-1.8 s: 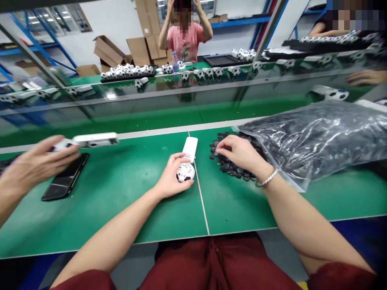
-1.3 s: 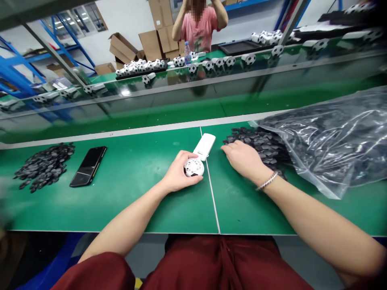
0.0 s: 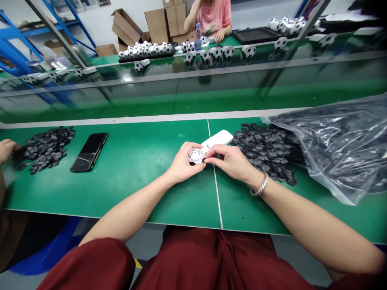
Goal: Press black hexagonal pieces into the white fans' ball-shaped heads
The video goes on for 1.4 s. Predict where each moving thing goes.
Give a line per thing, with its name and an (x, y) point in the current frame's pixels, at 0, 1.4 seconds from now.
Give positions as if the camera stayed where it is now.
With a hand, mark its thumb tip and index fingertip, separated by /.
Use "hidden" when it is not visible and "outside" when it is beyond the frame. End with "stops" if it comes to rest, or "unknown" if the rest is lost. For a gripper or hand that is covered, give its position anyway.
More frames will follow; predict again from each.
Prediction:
white fan with soccer-ball head: (209, 146) (219, 87)
left hand: (204, 164)/(203, 150) (193, 140)/(195, 138)
right hand: (206, 159)/(206, 160) (215, 99)/(220, 94)

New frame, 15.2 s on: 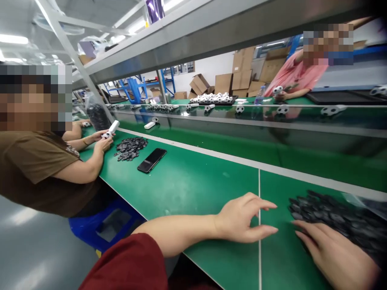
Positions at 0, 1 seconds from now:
left hand: (283, 237)/(276, 208) (276, 236)/(283, 225)
right hand: (294, 231)/(289, 222) (282, 231)/(282, 228)

